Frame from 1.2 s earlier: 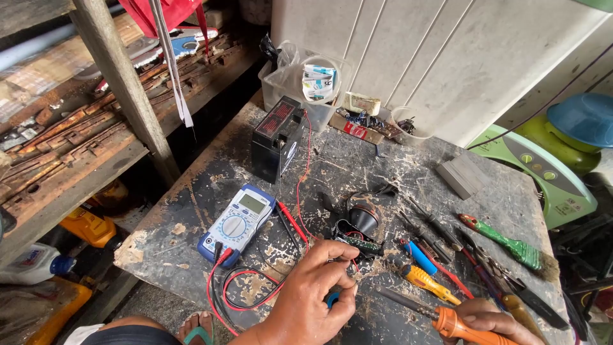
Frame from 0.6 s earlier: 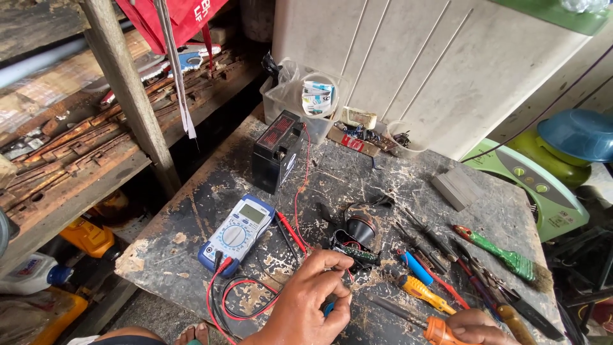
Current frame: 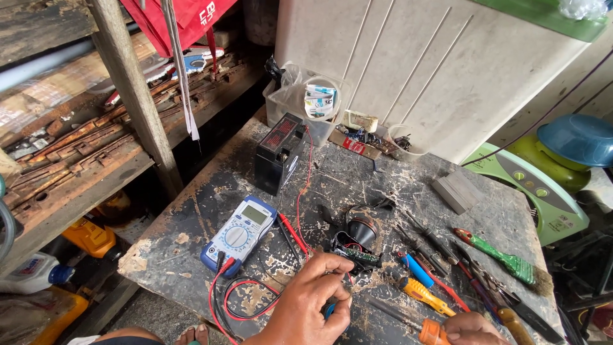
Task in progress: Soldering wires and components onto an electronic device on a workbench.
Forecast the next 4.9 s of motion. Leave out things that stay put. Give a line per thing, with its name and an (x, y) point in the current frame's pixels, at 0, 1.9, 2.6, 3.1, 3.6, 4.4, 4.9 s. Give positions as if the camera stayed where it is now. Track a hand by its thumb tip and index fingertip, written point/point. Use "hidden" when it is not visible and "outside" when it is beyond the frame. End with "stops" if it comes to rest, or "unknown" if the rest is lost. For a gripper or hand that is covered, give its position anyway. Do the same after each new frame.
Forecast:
orange soldering iron: (433, 333) (465, 322) (472, 315) (478, 308) (475, 311) (477, 314) (445, 288)
thin red wire: (299, 198) (299, 200) (312, 196) (313, 204) (324, 203) (320, 200) (334, 197)
left hand: (350, 299)/(351, 299) (343, 301)/(342, 305) (351, 291)/(348, 296) (364, 287)/(363, 285) (376, 284)/(372, 289) (372, 285)/(371, 288) (397, 303)/(393, 302)
right hand: outside/(456, 325) (500, 344)/(485, 324) unknown

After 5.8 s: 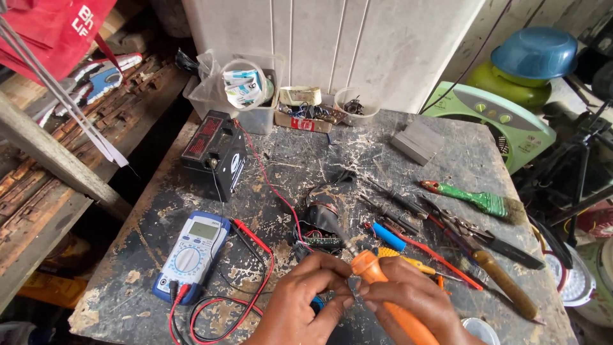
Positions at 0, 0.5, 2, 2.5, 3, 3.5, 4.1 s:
orange soldering iron: (369, 268) (479, 255) (429, 287) stops
thin red wire: (278, 194) (259, 203) (272, 203) stops
left hand: (348, 296)/(345, 300) (332, 279)/(328, 283) (337, 288)/(338, 292) (334, 288)/(332, 294) stops
right hand: (380, 329)/(362, 299) (515, 281)/(504, 254) (458, 286)/(441, 279) (458, 286)/(441, 279) (454, 283)/(436, 278) stops

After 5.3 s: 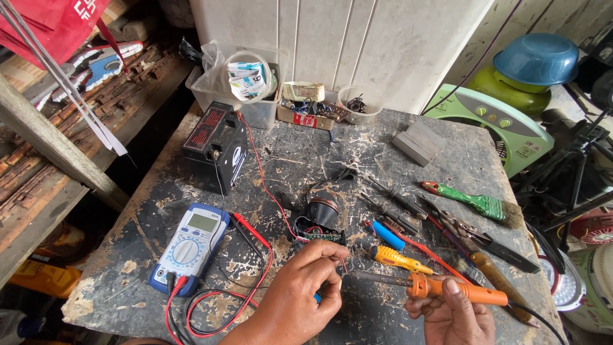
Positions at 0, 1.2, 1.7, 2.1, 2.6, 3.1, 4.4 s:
orange soldering iron: (422, 286) (422, 286) (422, 286) (421, 287) (423, 287) (450, 285) (378, 235)
thin red wire: (273, 196) (273, 196) (274, 197) (273, 196) (275, 197) (273, 197) (268, 183)
left hand: (333, 281)/(330, 288) (334, 283)/(331, 289) (335, 282)/(331, 290) (338, 284)/(334, 290) (338, 285)/(335, 290) (338, 285)/(340, 287) (324, 262)/(329, 241)
right hand: (452, 283)/(435, 280) (451, 283)/(434, 281) (450, 283)/(431, 282) (450, 283)/(432, 279) (451, 284)/(433, 283) (485, 291)/(458, 280) (354, 269)/(370, 256)

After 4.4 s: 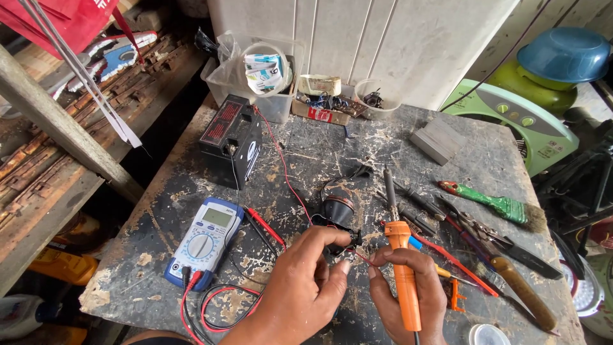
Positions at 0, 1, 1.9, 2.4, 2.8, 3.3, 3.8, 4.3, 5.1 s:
orange soldering iron: (398, 238) (391, 213) stops
thin red wire: (287, 181) (268, 178) (271, 181) (270, 178) stops
left hand: (344, 264)/(349, 243) (325, 234)/(324, 234) (334, 235)/(330, 229) (334, 232)/(338, 227) (334, 229)/(336, 226) (333, 231)/(335, 228) (335, 231)/(337, 229) (335, 229)/(336, 229) (336, 233)/(338, 234)
right hand: (373, 272)/(390, 259) (366, 248)/(380, 225) (366, 242)/(384, 225) stops

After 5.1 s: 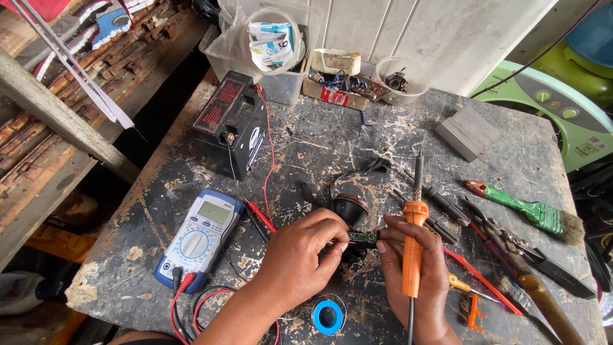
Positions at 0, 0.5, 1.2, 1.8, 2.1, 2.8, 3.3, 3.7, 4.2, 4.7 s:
orange soldering iron: (415, 217) (414, 216) (416, 218) (414, 218) (427, 220) (536, 221) (488, 269) (480, 275) (476, 277) (493, 264)
right hand: (383, 248)/(400, 228) (380, 247)/(399, 229) (386, 249)/(400, 230) (385, 248)/(397, 231) (404, 246)/(413, 232) (545, 246)/(562, 225) (516, 274)/(510, 255) (505, 280)/(499, 262) (495, 287)/(500, 270) (511, 282)/(517, 267)

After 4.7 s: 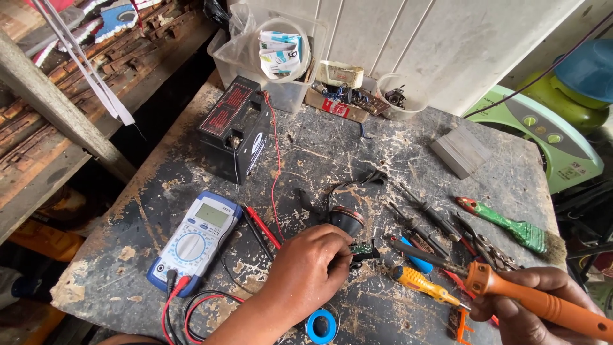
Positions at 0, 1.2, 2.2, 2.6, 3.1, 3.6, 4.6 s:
orange soldering iron: (486, 281) (482, 281) (452, 273) (448, 268) (441, 265) (441, 265) (448, 264)
right hand: (503, 299)/(507, 285) (522, 298)/(506, 273) (471, 292)/(459, 269) (464, 286)/(458, 266) (458, 282)/(451, 262) (457, 284)/(451, 262) (463, 283)/(456, 262)

